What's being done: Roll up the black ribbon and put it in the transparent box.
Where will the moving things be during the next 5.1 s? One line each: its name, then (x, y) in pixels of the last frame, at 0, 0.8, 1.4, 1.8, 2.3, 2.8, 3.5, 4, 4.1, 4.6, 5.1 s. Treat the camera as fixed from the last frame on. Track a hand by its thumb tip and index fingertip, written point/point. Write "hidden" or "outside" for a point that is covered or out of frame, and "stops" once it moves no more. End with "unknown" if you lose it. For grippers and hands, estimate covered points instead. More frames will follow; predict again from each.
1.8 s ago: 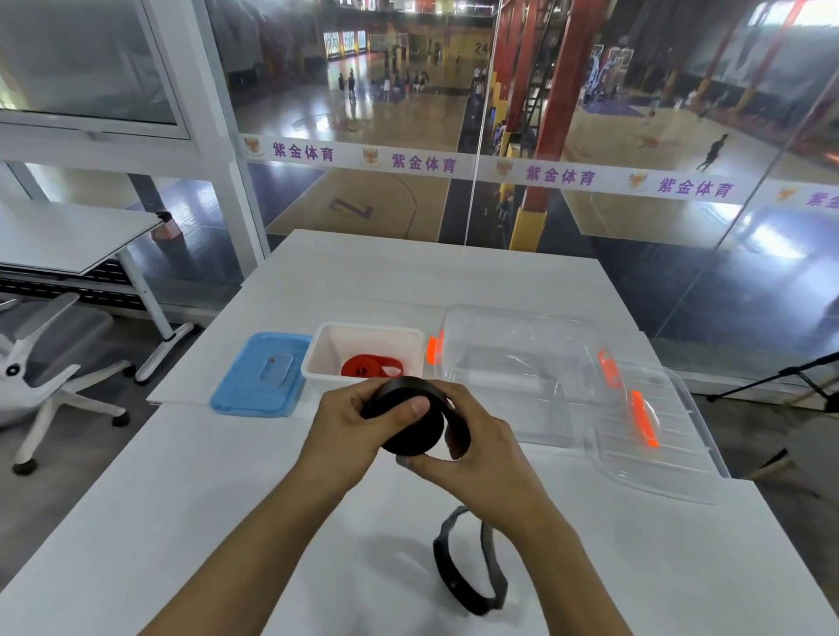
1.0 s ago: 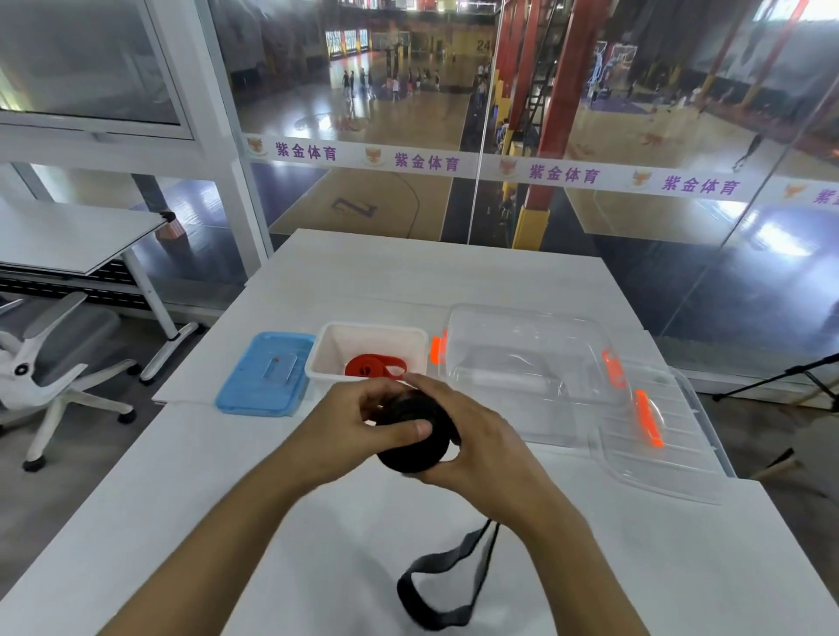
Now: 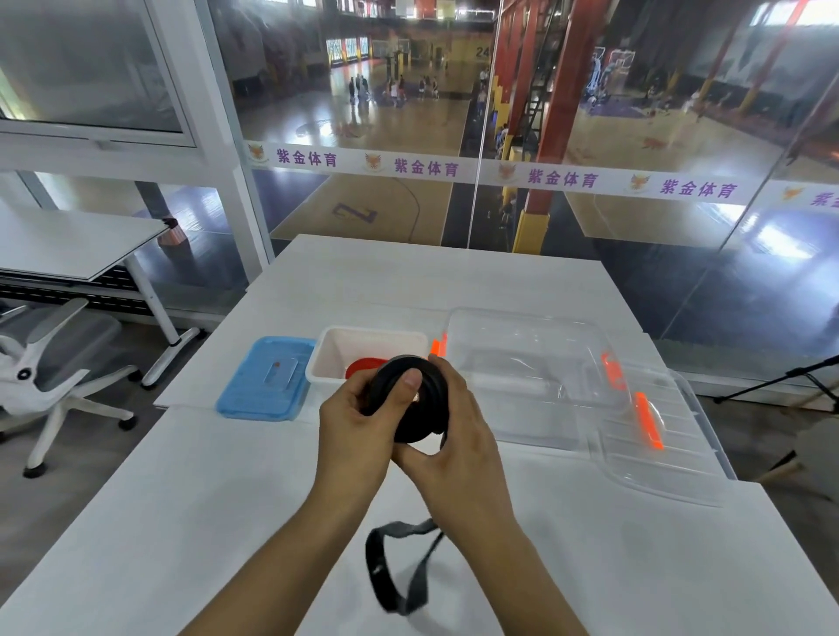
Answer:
black ribbon: (409, 399) (413, 417) (419, 399) (424, 412) (411, 425) (416, 393) (409, 432) (416, 388) (422, 393) (405, 446) (388, 385)
left hand: (410, 371)/(406, 370) (424, 390)/(423, 379) (396, 364)/(413, 370) (414, 372)/(424, 377) (427, 393)/(425, 387) (405, 350)/(414, 363) (427, 416)/(431, 398) (411, 362)/(411, 362) (417, 367)/(420, 368) (427, 418)/(427, 410) (376, 351)/(379, 356)
right hand: (381, 436)/(427, 356) (419, 452)/(426, 401) (385, 437)/(439, 353) (403, 453)/(422, 371) (404, 467)/(417, 383) (382, 442)/(442, 341) (412, 485)/(416, 378) (388, 434)/(444, 346) (393, 433)/(450, 348) (408, 494)/(405, 393) (392, 453)/(421, 382)

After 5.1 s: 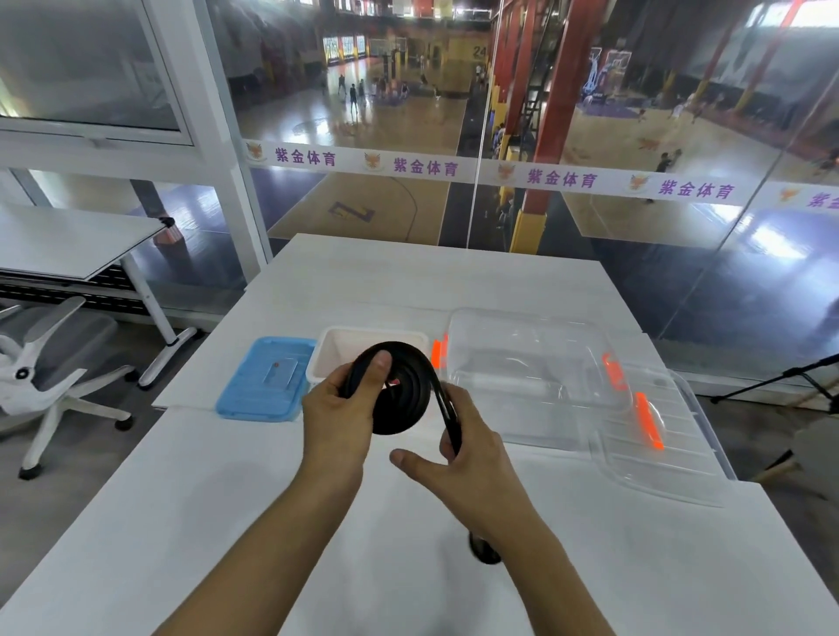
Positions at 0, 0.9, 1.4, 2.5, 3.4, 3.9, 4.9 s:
black ribbon: (392, 387) (398, 453) (403, 430) (496, 394) (495, 372) stops
left hand: (381, 353)/(383, 357) (409, 421)/(414, 423) (396, 402)/(397, 402) (482, 403)/(489, 403) (483, 371)/(483, 378) (480, 374)/(485, 376) (516, 391)/(494, 402)
right hand: (396, 455)/(425, 383) (397, 508)/(397, 416) (378, 483)/(425, 385) (481, 419)/(514, 373) (494, 388)/(502, 368) (501, 394)/(504, 364) (555, 382)/(552, 398)

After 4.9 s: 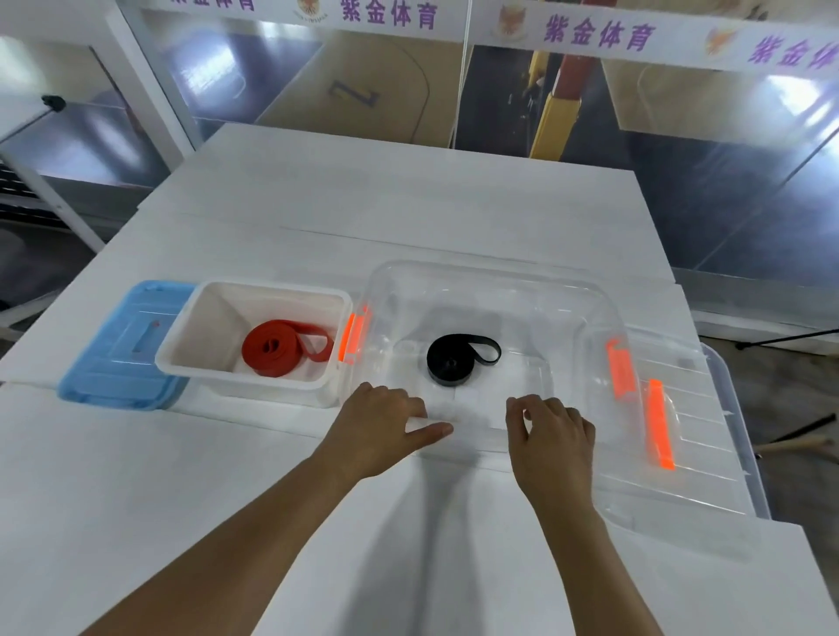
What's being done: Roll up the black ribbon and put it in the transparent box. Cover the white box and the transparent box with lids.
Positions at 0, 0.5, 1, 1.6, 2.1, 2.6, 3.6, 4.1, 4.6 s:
blue lid with orange handle: (131, 345) (131, 345) (131, 345) (131, 345) (71, 317) (25, 296) (253, 331) (258, 340) (238, 334)
left hand: (449, 425)/(422, 425) (270, 432)/(283, 404) (116, 441)/(127, 416) (114, 423)/(120, 405) (24, 335)/(33, 331) outside (155, 318)/(161, 297) (164, 336)/(166, 308) (144, 324)/(148, 306)
right hand: (519, 406)/(515, 423) (358, 399)/(354, 369) (166, 423)/(159, 396) (131, 406)/(144, 381) (92, 386)/(85, 355) (161, 309)/(195, 285) (315, 352)/(341, 335) (320, 362)/(343, 350) (305, 343)/(325, 330)

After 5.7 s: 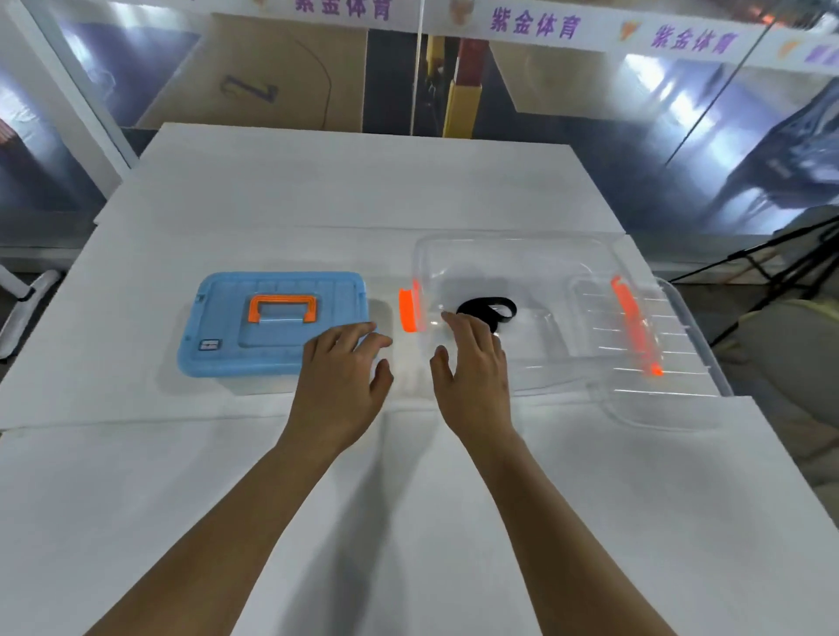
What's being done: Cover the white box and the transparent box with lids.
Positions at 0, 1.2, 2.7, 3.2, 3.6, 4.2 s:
transparent lid with orange handle: (645, 344) (645, 344) (817, 340) (687, 356) (528, 346) (493, 318)
left hand: (379, 364)/(383, 346) (627, 475)/(636, 458) (642, 313)/(613, 275) (604, 334)/(581, 304) (464, 330)/(443, 313) (424, 300)/(409, 289)
right hand: (443, 353)/(446, 318) (693, 480)/(704, 459) outside outside (692, 313)/(697, 293) (632, 277)/(635, 263)

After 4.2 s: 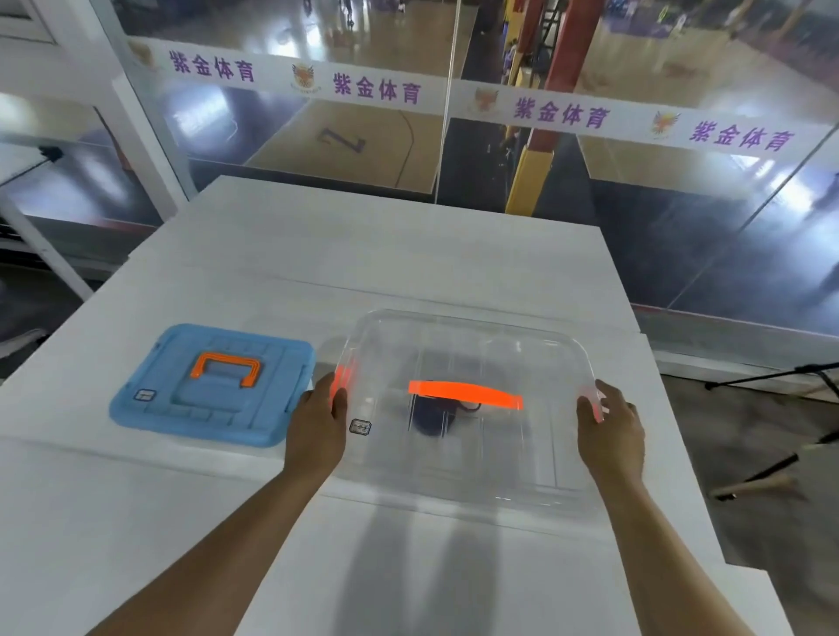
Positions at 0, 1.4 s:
left hand: (340, 388)/(334, 373) (357, 401)/(340, 365)
right hand: (587, 400)/(598, 383) (585, 425)/(606, 399)

